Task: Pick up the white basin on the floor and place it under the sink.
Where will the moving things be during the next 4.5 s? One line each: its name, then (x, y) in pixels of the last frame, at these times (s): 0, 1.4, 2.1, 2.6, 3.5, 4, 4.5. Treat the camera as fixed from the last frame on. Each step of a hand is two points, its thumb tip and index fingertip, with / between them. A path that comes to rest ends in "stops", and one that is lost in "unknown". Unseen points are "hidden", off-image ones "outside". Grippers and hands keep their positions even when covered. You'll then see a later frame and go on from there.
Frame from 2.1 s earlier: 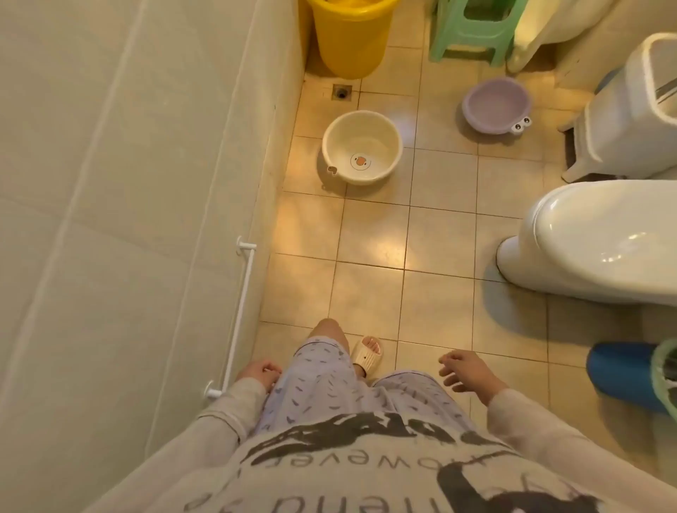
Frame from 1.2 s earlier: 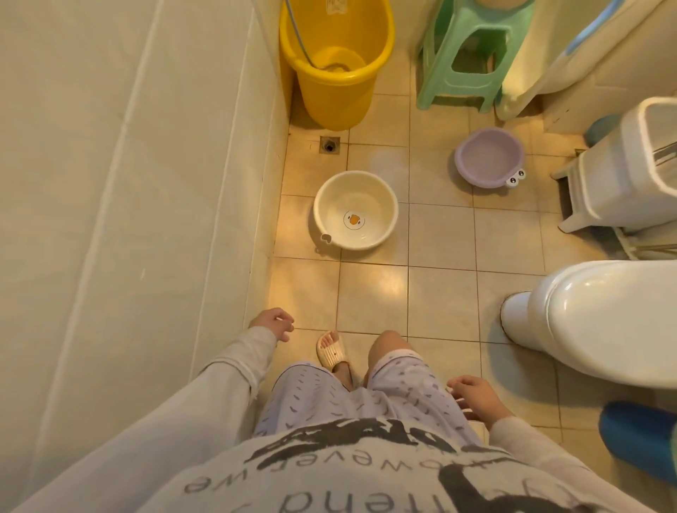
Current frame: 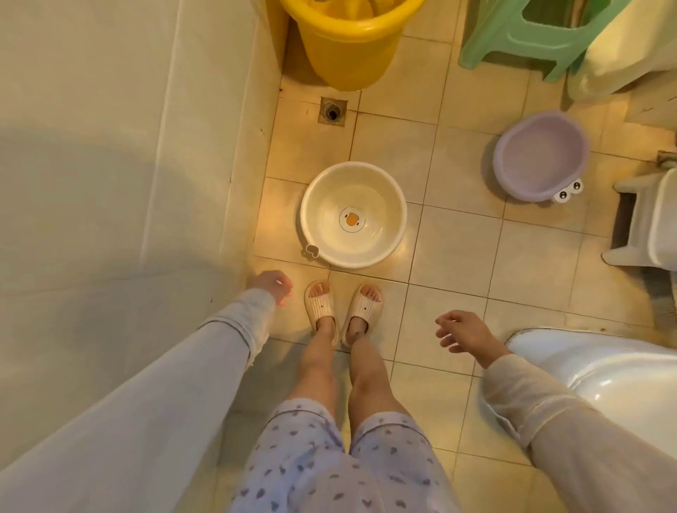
white basin with duck print: (353, 215) (356, 231) (432, 291) (465, 366) outside outside outside
left hand: (290, 283)/(295, 286) (293, 243)/(292, 243) (303, 268)/(299, 251) (374, 258)/(381, 238) outside outside outside
right hand: (440, 321)/(435, 324) (406, 259)/(412, 250) (521, 361)/(529, 335) (485, 473)/(509, 461) outside outside outside

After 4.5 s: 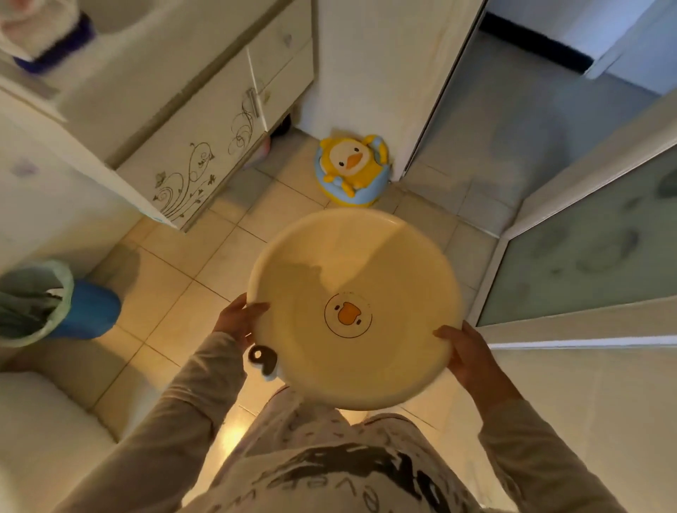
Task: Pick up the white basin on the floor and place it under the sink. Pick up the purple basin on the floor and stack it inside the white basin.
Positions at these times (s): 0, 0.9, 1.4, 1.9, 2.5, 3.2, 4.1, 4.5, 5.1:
white basin with duck print: (354, 309) (354, 151) (325, 151) (312, 192) (282, 227) (252, 205) (246, 211) stops
left hand: (270, 305)/(265, 291) (298, 189)/(290, 185) (292, 198)/(282, 207) (283, 230)/(276, 243) (273, 259)/(268, 265) (243, 235)/(239, 237) (333, 267)/(339, 261) (296, 250)/(297, 252) (435, 266)/(429, 265)
right hand: (433, 334)/(435, 314) (412, 134)/(405, 127) (371, 120)/(362, 120) (352, 165)/(346, 166) (312, 209)/(308, 206) (275, 188)/(276, 187) (379, 184)/(376, 187) (378, 155)/(375, 159) (316, 198)/(316, 206)

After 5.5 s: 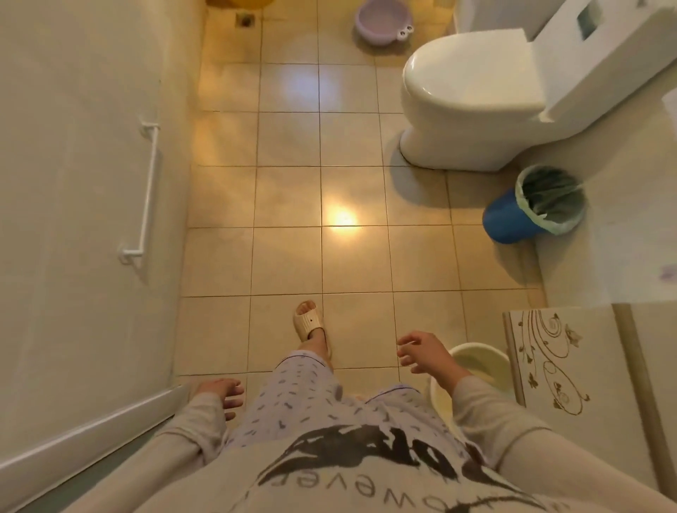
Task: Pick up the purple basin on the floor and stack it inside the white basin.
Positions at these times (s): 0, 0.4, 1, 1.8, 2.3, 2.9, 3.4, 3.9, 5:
purple basin with cartoon eyes: (383, 21) (383, 21) (383, 21) (383, 21) (383, 21) (383, 21) (383, 21) (383, 21) (383, 2)
left hand: (236, 383)/(240, 388) (254, 222)/(262, 221) (240, 166)/(246, 176) outside outside outside outside outside outside
right hand: (404, 351)/(397, 346) (416, 296)/(411, 302) (394, 121)/(388, 127) (376, 45)/(374, 57) outside outside outside outside (388, 16)/(390, 24)

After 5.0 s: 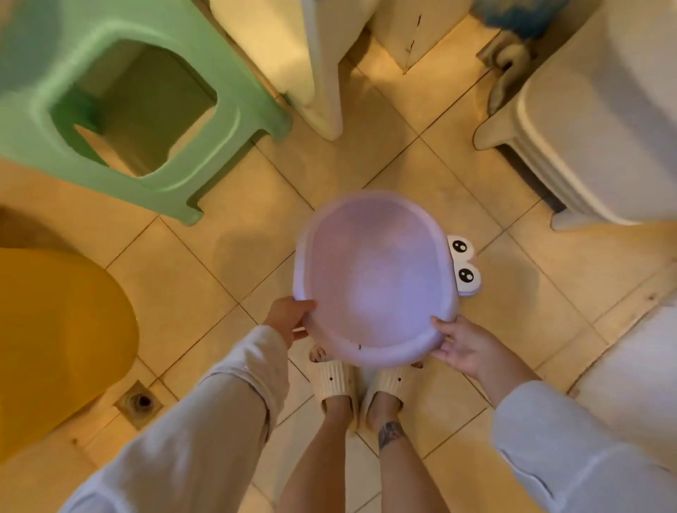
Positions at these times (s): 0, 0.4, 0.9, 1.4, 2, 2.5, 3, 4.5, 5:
purple basin with cartoon eyes: (376, 278) (437, 460) hidden hidden hidden hidden hidden hidden hidden
left hand: (318, 305)/(312, 300) outside/(271, 507) unknown
right hand: (427, 322)/(429, 309) outside unknown

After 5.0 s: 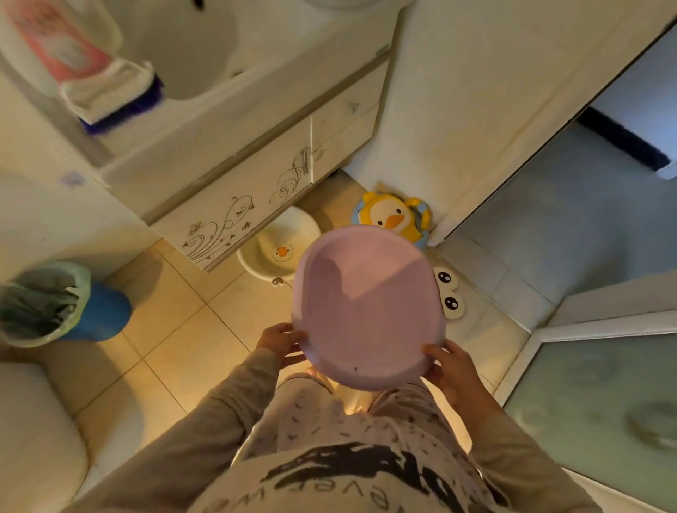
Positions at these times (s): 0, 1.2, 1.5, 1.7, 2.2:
purple basin with cartoon eyes: (368, 307) (332, 248) (330, 262) (316, 261) (281, 240)
left hand: (307, 336)/(306, 330) (316, 285)/(311, 295) (317, 293)/(315, 299) (304, 289)/(302, 295) (275, 268)/(275, 270)
right hand: (420, 348)/(422, 338) (372, 235)/(370, 232) (363, 251)/(360, 251) (346, 255)/(343, 252) (308, 240)/(306, 237)

